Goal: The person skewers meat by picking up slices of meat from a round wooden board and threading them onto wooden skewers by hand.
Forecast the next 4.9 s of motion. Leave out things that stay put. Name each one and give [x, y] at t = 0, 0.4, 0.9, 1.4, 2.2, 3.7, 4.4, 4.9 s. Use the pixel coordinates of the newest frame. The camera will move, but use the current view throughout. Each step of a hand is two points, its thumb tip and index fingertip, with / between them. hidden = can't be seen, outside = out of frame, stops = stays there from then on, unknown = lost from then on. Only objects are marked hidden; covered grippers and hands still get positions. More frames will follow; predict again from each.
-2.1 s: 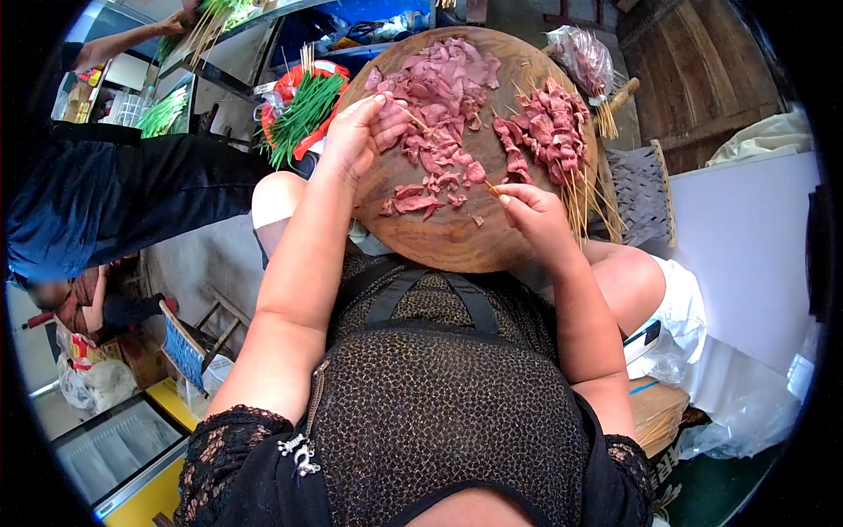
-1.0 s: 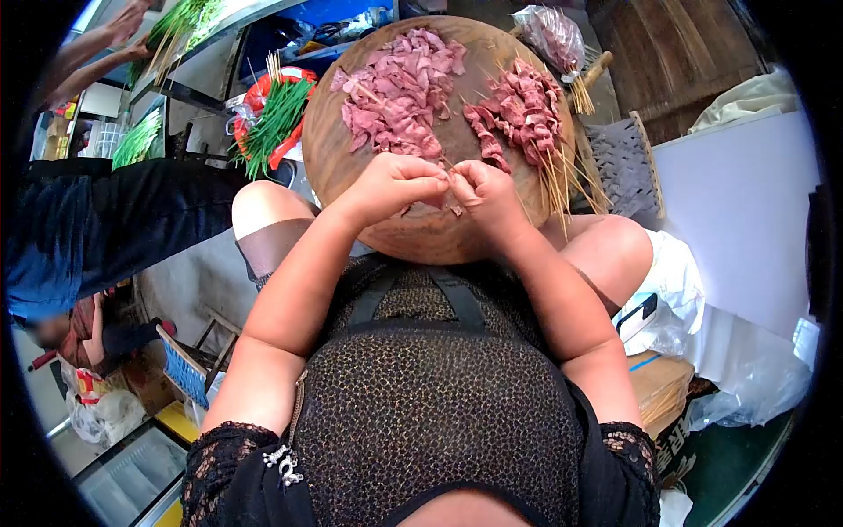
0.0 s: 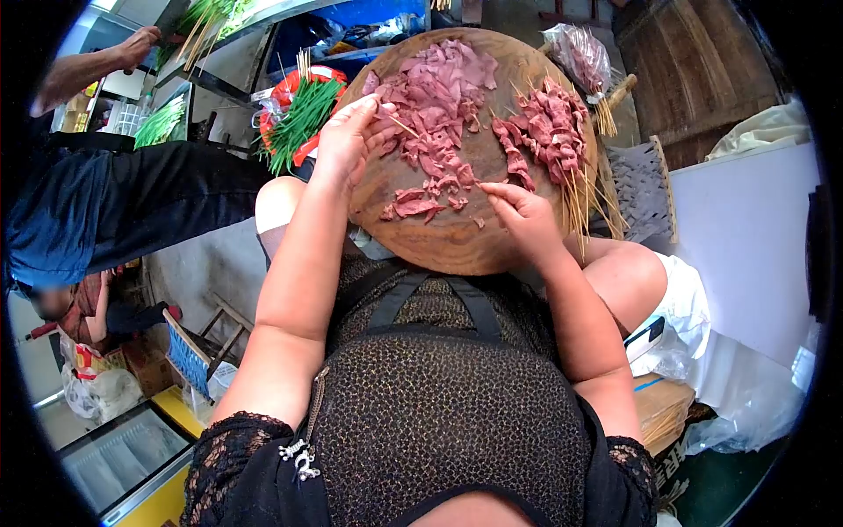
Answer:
wooden skewer loaded with meat: [440, 154] [441, 154] [446, 151] [448, 155] [497, 131] [452, 155] [458, 149] [466, 154]
raw meat slice: [379, 112] [388, 122] [398, 109] [422, 120] hidden hidden hidden hidden
raw meat slice: hidden hidden hidden hidden [415, 152] [419, 123] [445, 120] [465, 133]
left hand: [368, 103]/[379, 98] [379, 105]/[390, 100] [383, 98]/[398, 95] [403, 105]/[422, 102] [413, 155]/[405, 150] [407, 115]/[407, 100] [433, 102]/[451, 101] [450, 102]/[471, 112]
right hand: [493, 199]/[484, 186] [492, 200]/[484, 187] [495, 196]/[486, 182] [495, 201]/[485, 188] [520, 178]/[510, 167] [496, 201]/[488, 193] [495, 195]/[485, 188] [492, 194]/[481, 186]

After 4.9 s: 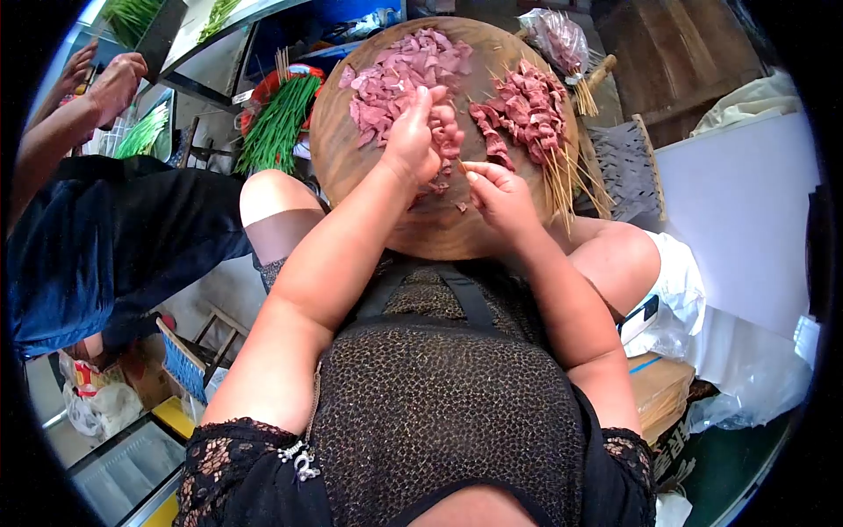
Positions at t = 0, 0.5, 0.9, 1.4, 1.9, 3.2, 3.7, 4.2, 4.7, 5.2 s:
wooden skewer loaded with meat: [445, 140] [495, 144] [494, 150] [494, 150] [494, 150] [494, 150] [494, 150] [498, 148] [523, 146] [514, 132]
bundle of bare wooden skewers: hidden hidden hidden hidden [677, 427] [551, 128] [468, 165] [582, 117] [552, 125] [533, 120]
single wooden skewer: hidden hidden hidden hidden hidden [527, 348] [371, 127] hidden hidden hidden
left hand: [423, 86]/[445, 95] [434, 143]/[427, 111] [427, 178]/[429, 147] [385, 148]/[379, 120] [374, 138]/[370, 116] [515, 354]/[535, 351] [386, 143]/[404, 131] [478, 162]/[476, 140] [502, 128]/[507, 118] [478, 58]/[470, 33]
right hand: [470, 175]/[460, 169] [558, 189]/[561, 171] [704, 368]/[710, 363] [643, 422]/[638, 436] [652, 435]/[651, 440] [534, 180]/[507, 192] [450, 243]/[435, 236] [561, 158]/[554, 159] [533, 166]/[537, 163] [532, 167]/[542, 165]

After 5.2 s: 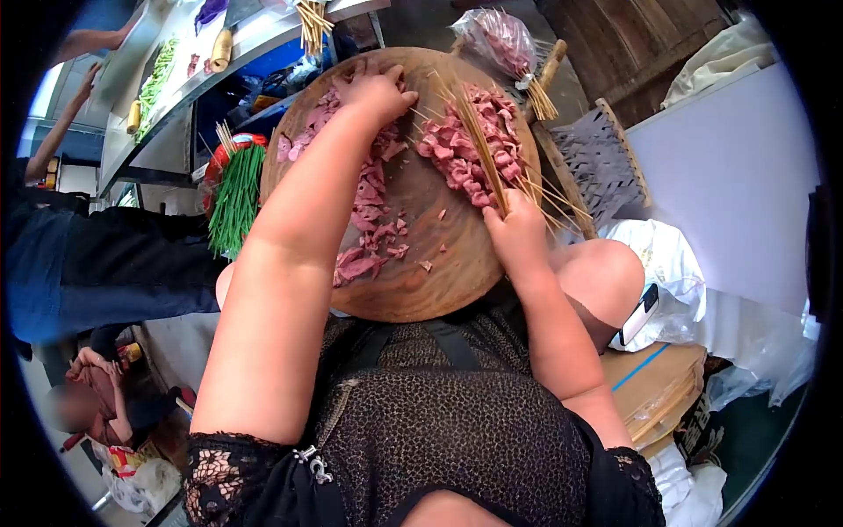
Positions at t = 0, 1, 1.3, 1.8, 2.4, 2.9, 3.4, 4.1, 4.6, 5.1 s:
bundle of bare wooden skewers: [482, 155] [486, 163] [522, 169] [505, 248] [415, 228] [423, 236] [435, 234] [431, 240] [463, 204] [431, 229]
single wooden skewer: hidden hidden hidden hidden [374, 241] [381, 249] [386, 260] [387, 269] [419, 224] [389, 241]
pile of raw meat slices: [345, 145] [327, 183] [333, 196] [325, 198] [326, 235] stops
raw meat slice: hidden hidden hidden hidden [312, 209] [318, 211] [321, 223] [352, 245] [427, 232] [400, 250]
left hand: [410, 94]/[396, 67] [391, 259]/[386, 237] [364, 240]/[361, 215] [406, 219]/[404, 208] [293, 207]/[311, 199] [297, 206]/[311, 196] [311, 220]/[322, 210] [338, 240]/[352, 231] [347, 211]/[340, 200] [322, 209]/[329, 200]
right hand: [490, 210]/[501, 203] [492, 214]/[499, 204] [513, 226]/[514, 217] [501, 313]/[492, 306] [436, 289]/[427, 274] [439, 299]/[434, 281] [449, 296]/[445, 287] [445, 307]/[437, 296] [459, 275]/[451, 260] [449, 290]/[444, 275]

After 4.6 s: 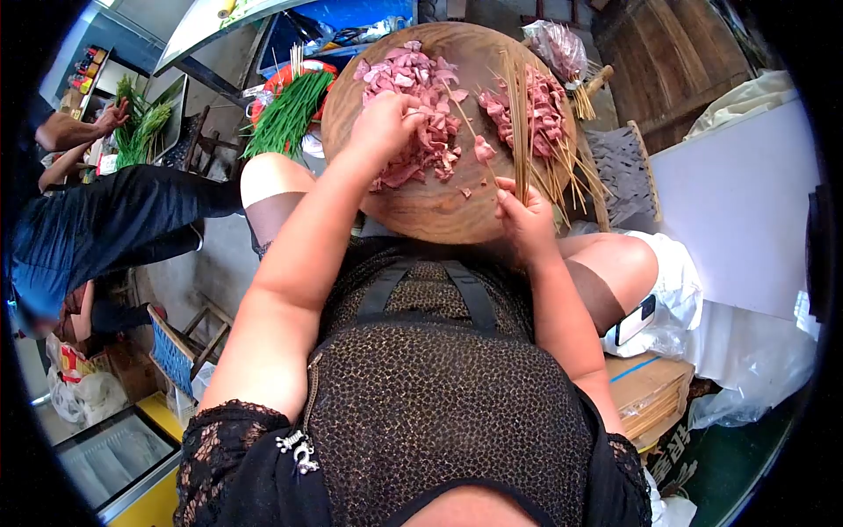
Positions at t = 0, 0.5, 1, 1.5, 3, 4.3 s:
bundle of bare wooden skewers: [519, 134] [489, 146] [476, 150] [477, 143] [487, 151] [487, 145]
single wooden skewer: [478, 142] [452, 145] [443, 145] [458, 158] [451, 165] [443, 150]
raw meat slice: [483, 150] [457, 158] [461, 166] hidden hidden hidden
left hand: [420, 115]/[415, 108] [404, 101]/[410, 99] [420, 131]/[425, 121] [465, 154]/[473, 152] [411, 108]/[430, 108] [392, 91]/[400, 94]
right hand: [502, 194]/[497, 182] [491, 204]/[488, 192] [487, 210]/[485, 194] [487, 200]/[483, 186] [487, 215]/[482, 200] [483, 209]/[476, 196]

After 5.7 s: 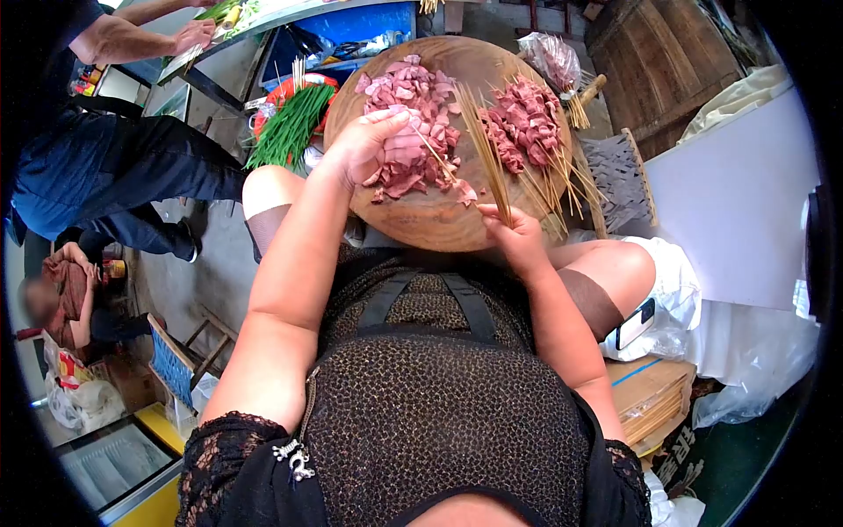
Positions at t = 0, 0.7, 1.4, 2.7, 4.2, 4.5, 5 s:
raw meat slice: [402, 126] [417, 120] [446, 151] hidden hidden hidden hidden
raw meat slice: hidden hidden hidden [388, 111] [411, 124] [412, 127] [419, 125]
left hand: [404, 113]/[412, 116] [415, 111]/[426, 104] [449, 140]/[457, 139] [380, 105]/[392, 103] [400, 108]/[414, 105] [412, 109]/[419, 106] [404, 103]/[423, 103]

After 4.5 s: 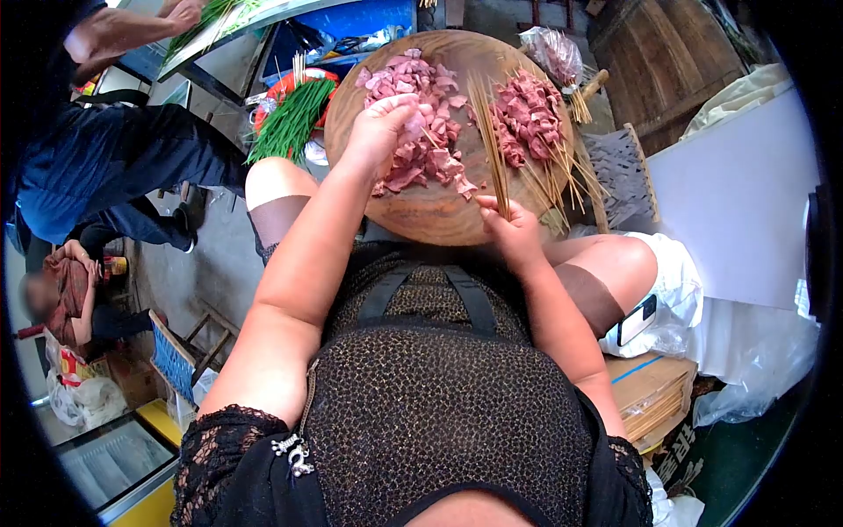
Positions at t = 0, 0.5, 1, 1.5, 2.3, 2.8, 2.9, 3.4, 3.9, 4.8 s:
bundle of bare wooden skewers: [491, 149] [495, 149] [502, 152] [504, 141] [536, 134] [512, 141] [501, 142] [518, 141] [507, 141] [478, 134]
single wooden skewer: [445, 159] [450, 159] [454, 159] [455, 155] [475, 128] [456, 147] [445, 155] [464, 144] [452, 151] [419, 142]
raw meat slice: [412, 120] [419, 118] [428, 127] [450, 139] hidden hidden hidden hidden hidden hidden
raw meat slice: hidden hidden hidden hidden hidden hidden hidden [400, 111] [397, 105] [391, 91]
left hand: [412, 102]/[419, 99] [403, 96]/[423, 96] [420, 105]/[437, 104] [438, 114]/[456, 116] [378, 108]/[378, 100] [372, 119]/[381, 116] [373, 118]/[381, 109] [390, 122]/[409, 109] [389, 94]/[399, 95] [375, 83]/[389, 80]
right hand: [483, 212]/[477, 200] [487, 211]/[481, 200] [486, 212]/[480, 200] [483, 201]/[476, 190] [501, 195]/[498, 184] [490, 202]/[485, 193] [482, 206]/[478, 196] [494, 201]/[489, 190] [489, 202]/[484, 192] [460, 190]/[458, 180]

